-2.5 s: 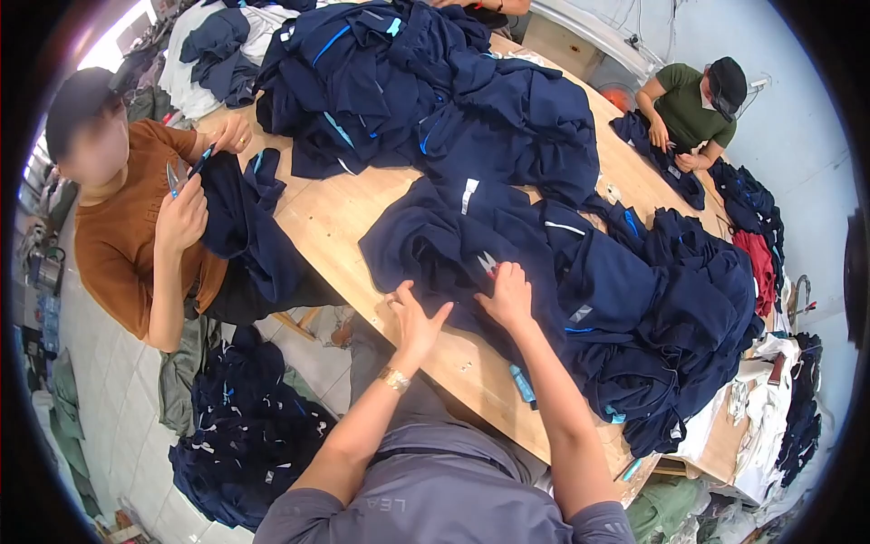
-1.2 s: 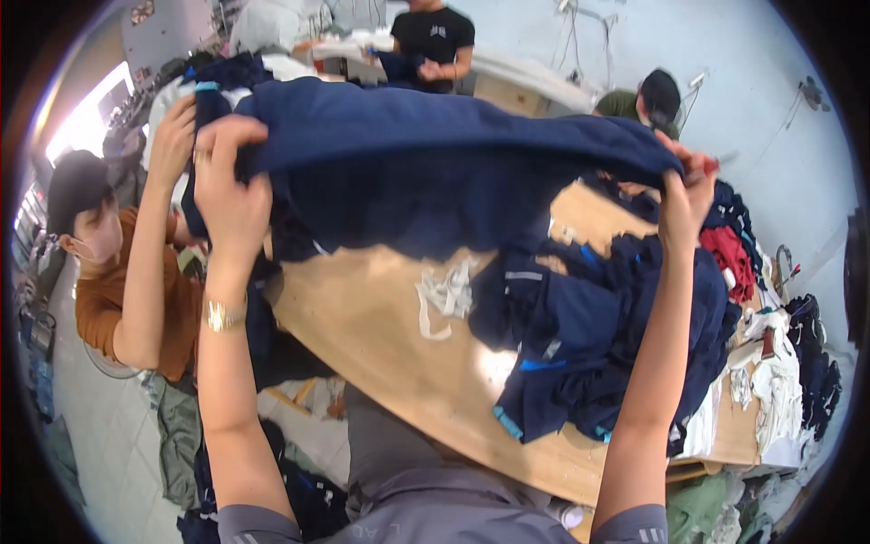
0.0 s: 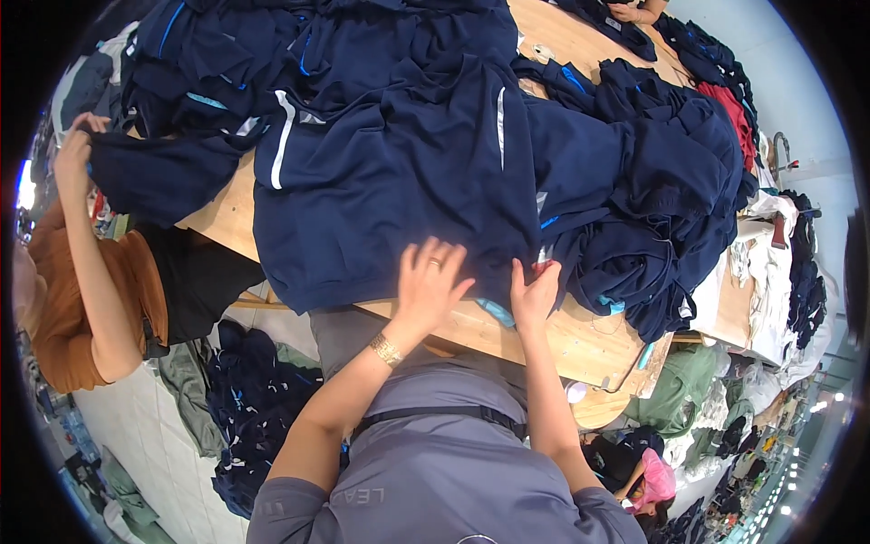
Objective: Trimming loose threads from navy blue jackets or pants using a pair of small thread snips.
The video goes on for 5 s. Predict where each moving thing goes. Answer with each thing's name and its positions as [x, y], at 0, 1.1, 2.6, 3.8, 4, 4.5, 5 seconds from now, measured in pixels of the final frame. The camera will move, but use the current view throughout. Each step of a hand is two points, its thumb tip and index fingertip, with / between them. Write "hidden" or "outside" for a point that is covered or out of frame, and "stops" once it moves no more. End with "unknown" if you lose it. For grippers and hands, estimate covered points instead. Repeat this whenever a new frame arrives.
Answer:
navy garment with white stripes: [401, 190] [400, 195] [396, 197] [395, 213] [400, 216] [408, 213] [411, 196]
red thread snips: [541, 269] [519, 241] [513, 262] [499, 242] [407, 267] [453, 292] [427, 257]
left hand: [469, 283]/[461, 256] [451, 299]/[430, 236] [331, 278]/[329, 268] [326, 299]/[318, 285] [366, 301]/[389, 295] [329, 260]/[343, 250] [366, 254]/[365, 250]
right hand: [516, 260]/[539, 265] [513, 232]/[509, 236] [499, 253]/[493, 260] [481, 242]/[483, 257] [389, 299]/[417, 296] [425, 306]/[453, 315] [407, 275]/[432, 272]

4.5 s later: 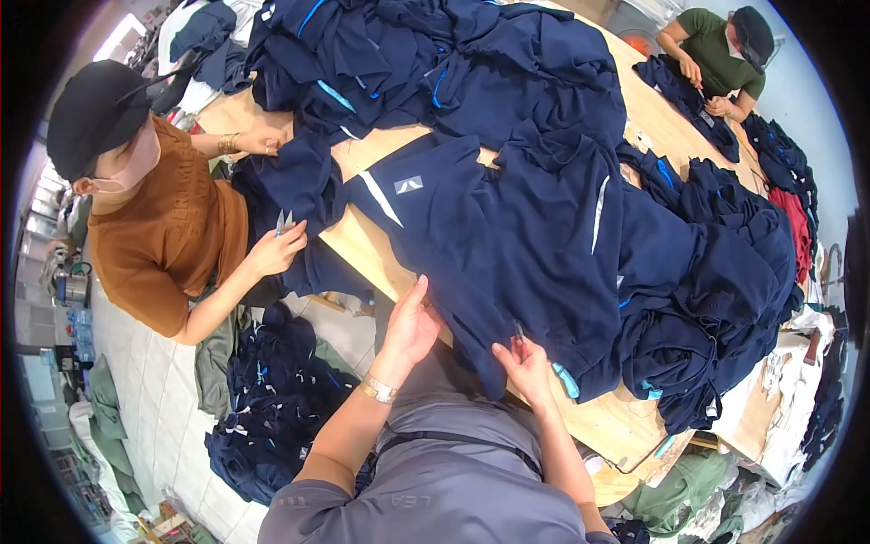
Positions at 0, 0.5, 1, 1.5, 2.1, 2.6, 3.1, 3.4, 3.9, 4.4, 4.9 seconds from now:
navy garment with white stripes: [503, 258] [515, 244] [509, 249] [526, 253] [523, 252] [521, 249] [518, 248] [516, 247] stops
red thread snips: [521, 340] [513, 302] [582, 341] [532, 308] [516, 312] [518, 310] [515, 311] [515, 312] [563, 305] [513, 277] [508, 279]
left hand: [422, 277]/[436, 273] [463, 284]/[462, 279] [432, 275]/[434, 282] [479, 264]/[491, 267] [477, 274]/[492, 274] [476, 276]/[489, 275] [476, 276]/[489, 273] [478, 277]/[490, 277] [460, 288]/[474, 282] [456, 298]/[469, 288] [456, 298]/[468, 288]
right hand: [492, 346]/[514, 360] [493, 313]/[514, 316] [575, 334]/[568, 345] [512, 317]/[541, 326] [508, 322]/[536, 331] [510, 320]/[537, 330] [508, 320]/[536, 331] [507, 321]/[535, 331] [543, 307]/[562, 323] [513, 284]/[518, 302] [499, 281]/[508, 299]

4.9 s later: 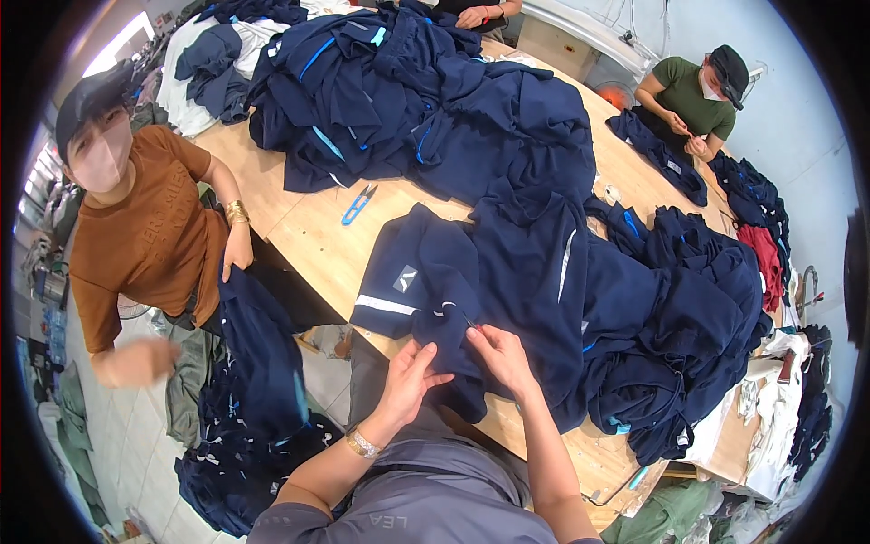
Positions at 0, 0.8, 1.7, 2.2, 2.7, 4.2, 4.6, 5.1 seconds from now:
navy garment with white stripes: [483, 296] [480, 298] [481, 309] [477, 302] [496, 297] [514, 300] [514, 303] [522, 303]
red thread snips: [478, 328] [498, 334] [532, 374] [512, 381] [571, 369] [571, 374] [532, 361] [518, 357]
left hand: [430, 345]/[441, 335] [432, 343]/[444, 339] [391, 338]/[399, 349] [388, 304]/[378, 319] [435, 312]/[426, 306] [470, 283]/[473, 294] [480, 332]/[495, 348] [478, 334]/[504, 340]
right hand: [470, 330]/[479, 347] [463, 348]/[488, 347] [498, 381]/[514, 385] [483, 398]/[500, 389] [553, 354]/[561, 368] [558, 369]/[538, 383] [528, 365]/[526, 375] [507, 364]/[526, 369]

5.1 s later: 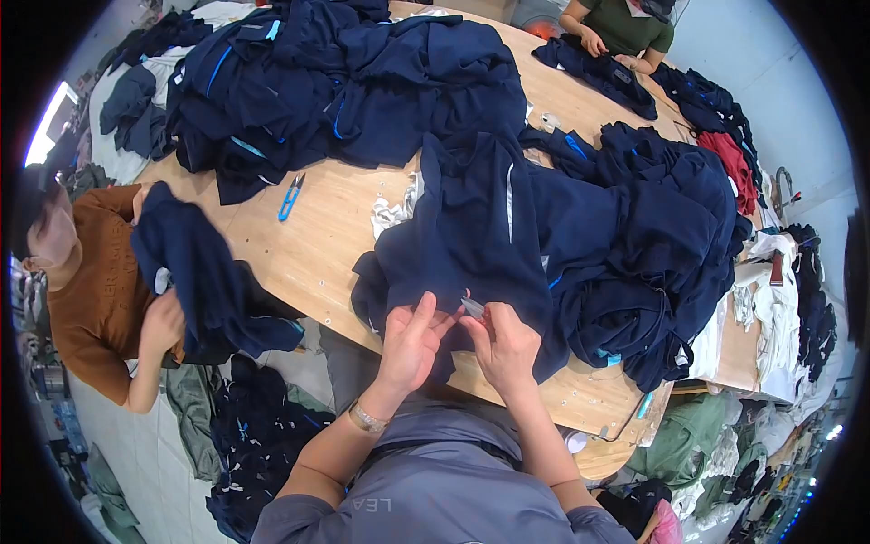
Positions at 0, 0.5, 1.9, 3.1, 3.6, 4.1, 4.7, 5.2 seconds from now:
red thread snips: [474, 309] [468, 308] [466, 314] [531, 283] [530, 285] [529, 292] [482, 323] [490, 319]
left hand: [423, 294]/[453, 294] [427, 298]/[449, 296] [418, 301]/[437, 295] [462, 325]/[452, 273] [421, 272]/[433, 285] [457, 304]/[443, 290] [456, 299]/[445, 285] [438, 281]/[438, 282]
right hand: [463, 318]/[486, 319] [460, 319]/[483, 316] [460, 322]/[479, 324] [494, 295]/[511, 304] [494, 298]/[512, 306] [507, 295]/[516, 303] [471, 338]/[502, 330] [476, 329]/[507, 329]

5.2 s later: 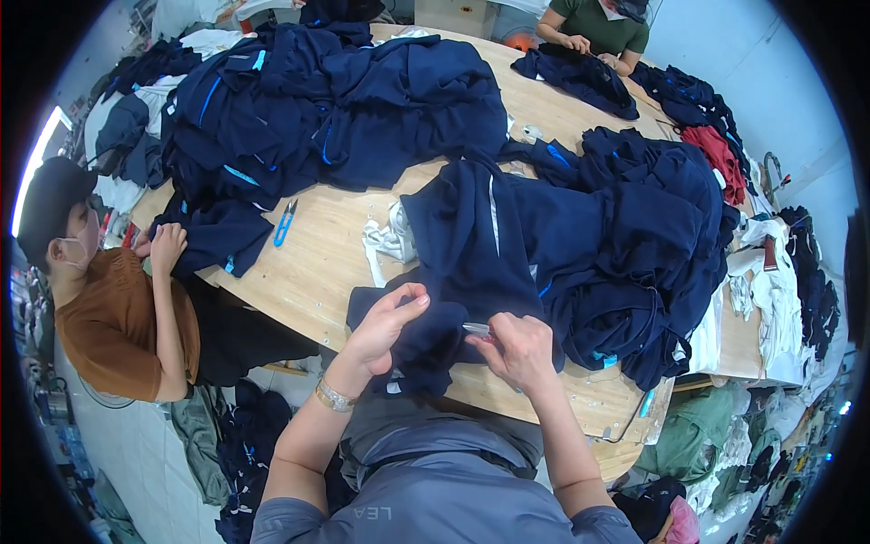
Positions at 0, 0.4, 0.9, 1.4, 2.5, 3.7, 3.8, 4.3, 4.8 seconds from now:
red thread snips: [480, 329] [473, 329] [473, 329] [491, 304] [515, 243] [557, 280] [555, 280] [569, 295] [486, 320]
left hand: [428, 296]/[427, 296] [428, 298]/[430, 297] [430, 300]/[430, 297] [432, 296]/[432, 294] [421, 252]/[444, 262] [371, 311]/[366, 331] [385, 319]/[383, 351] [397, 311]/[409, 302] [362, 302]/[372, 286]
right hand: [467, 340]/[498, 338] [463, 339]/[492, 337] [463, 339]/[492, 338] [476, 318]/[496, 318] [482, 239]/[502, 249] [528, 276]/[542, 282] [525, 278]/[540, 285] [539, 289]/[551, 299] [459, 325]/[480, 334]

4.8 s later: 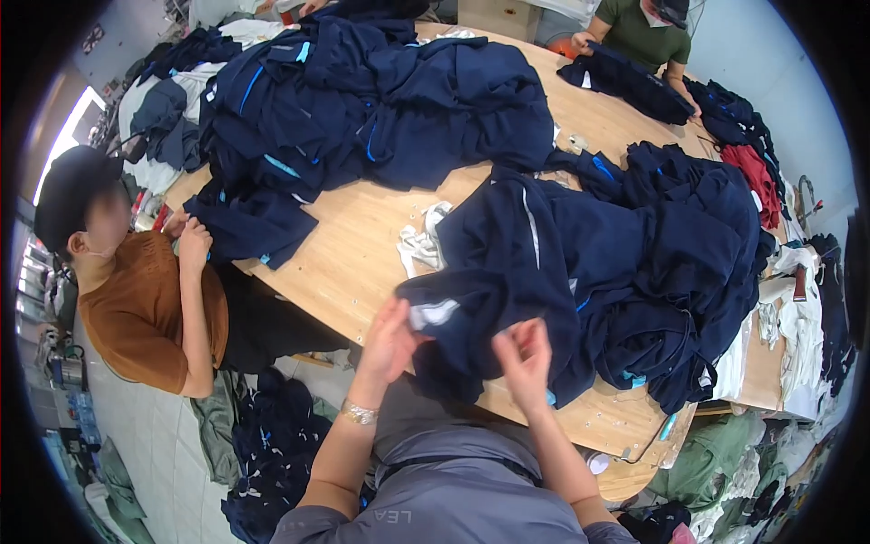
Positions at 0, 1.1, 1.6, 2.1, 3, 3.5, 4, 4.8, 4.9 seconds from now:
navy garment with white stripes: [503, 292] [429, 318] [426, 322] [439, 315] [421, 321] [410, 316] stops
red thread snips: [523, 333] [524, 360] [506, 249] [570, 288] [507, 350] [472, 321] [461, 326] [465, 326] [475, 322]
left hand: [399, 306]/[411, 289] [469, 322]/[460, 298] [483, 332]/[475, 320] [502, 333]/[488, 303] [441, 318]/[457, 323] [410, 312]/[436, 316] [416, 321]/[439, 312] [412, 321]/[445, 316] [400, 319]/[441, 312]
right hand: [496, 336]/[516, 346] [506, 350]/[516, 358] [490, 253]/[498, 260] [533, 274]/[551, 300] [476, 338]/[496, 364] [467, 332]/[483, 337] [452, 338]/[480, 337] [458, 337]/[482, 336] [462, 336]/[485, 333]

